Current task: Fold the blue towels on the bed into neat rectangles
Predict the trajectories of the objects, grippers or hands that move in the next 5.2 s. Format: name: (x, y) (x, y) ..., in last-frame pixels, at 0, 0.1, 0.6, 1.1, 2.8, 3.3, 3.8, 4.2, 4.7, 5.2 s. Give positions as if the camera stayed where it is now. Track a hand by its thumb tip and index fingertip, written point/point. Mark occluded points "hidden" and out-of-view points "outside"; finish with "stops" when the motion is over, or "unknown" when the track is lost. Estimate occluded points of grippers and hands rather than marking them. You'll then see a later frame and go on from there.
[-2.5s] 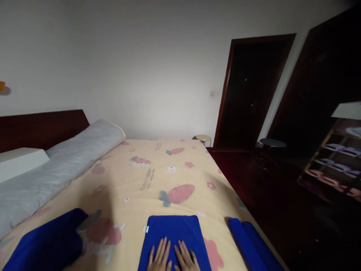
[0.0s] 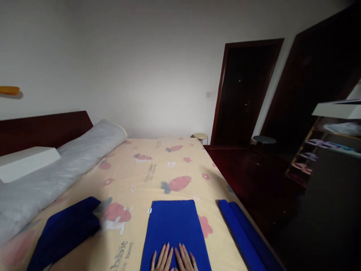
blue towel: (174, 237) (174, 240) (174, 241) (175, 241) (175, 244) (174, 237) stops
left hand: (167, 263)/(172, 246) (160, 270)/(163, 252) outside/(169, 260) outside outside unknown
right hand: (176, 266)/(174, 249) (184, 270)/(183, 251) outside/(180, 265) outside outside outside (211, 268)/(209, 268) outside/(207, 263) outside outside/(191, 270)

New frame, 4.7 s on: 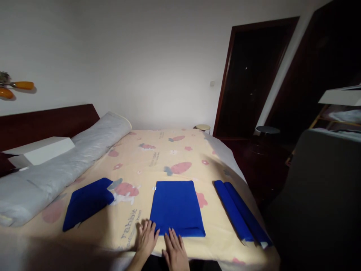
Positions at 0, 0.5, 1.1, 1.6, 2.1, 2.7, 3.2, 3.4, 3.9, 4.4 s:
left hand: (157, 228)/(157, 223) (163, 243)/(168, 229) (159, 237)/(162, 228) (150, 229)/(157, 226) (150, 221)/(151, 221) (161, 223)/(164, 218) (164, 222)/(169, 219) (159, 221)/(163, 217) (156, 221)/(160, 215) (155, 218)/(158, 211)
right hand: (167, 249)/(165, 233) (192, 245)/(189, 231) (195, 241)/(190, 232) (205, 231)/(202, 230) (204, 222)/(203, 219) (193, 227)/(190, 222) (185, 228)/(180, 220) (195, 228)/(191, 218) (193, 225)/(191, 217) (189, 220)/(186, 212)

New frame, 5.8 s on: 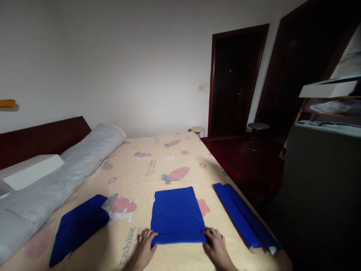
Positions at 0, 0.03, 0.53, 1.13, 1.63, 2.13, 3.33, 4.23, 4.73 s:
right hand: (207, 243)/(201, 232) (207, 242)/(202, 233) (207, 237)/(208, 238) (211, 244)/(207, 236) (197, 237)/(198, 225) (192, 231)/(191, 221) (199, 235)/(194, 228) (199, 222)/(199, 215) (199, 219)/(198, 213)

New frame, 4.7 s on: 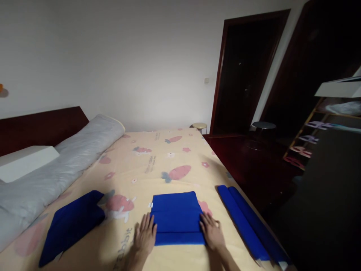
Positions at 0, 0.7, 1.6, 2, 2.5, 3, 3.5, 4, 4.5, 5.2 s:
blue towel: (177, 218) (176, 220) (177, 219) (177, 216) (177, 235) (176, 229) stops
left hand: (154, 228)/(154, 216) (141, 223)/(143, 213) (153, 249)/(162, 235) (151, 241)/(160, 231) (144, 266)/(154, 257) (169, 253)/(175, 239) (169, 250)/(175, 236) (165, 252)/(169, 237) (152, 251)/(157, 235) (153, 255)/(163, 241)
right hand: (200, 223)/(199, 216) (207, 218)/(206, 211) (210, 240)/(207, 228) (203, 240)/(195, 232) (209, 257)/(203, 254) (182, 254)/(175, 241) (182, 248)/(178, 236) (191, 245)/(185, 233) (203, 249)/(197, 235) (201, 253)/(193, 242)

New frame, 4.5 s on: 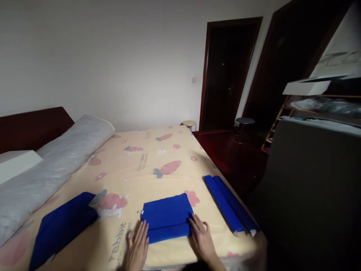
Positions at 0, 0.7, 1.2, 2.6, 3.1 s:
left hand: (146, 240)/(151, 225) (147, 243)/(156, 230) (159, 238)/(163, 225) (148, 226)/(150, 218) (157, 224)/(157, 214)
right hand: (192, 231)/(187, 220) (190, 234)/(183, 227) (179, 236)/(173, 224) (185, 214)/(182, 209) (181, 214)/(179, 209)

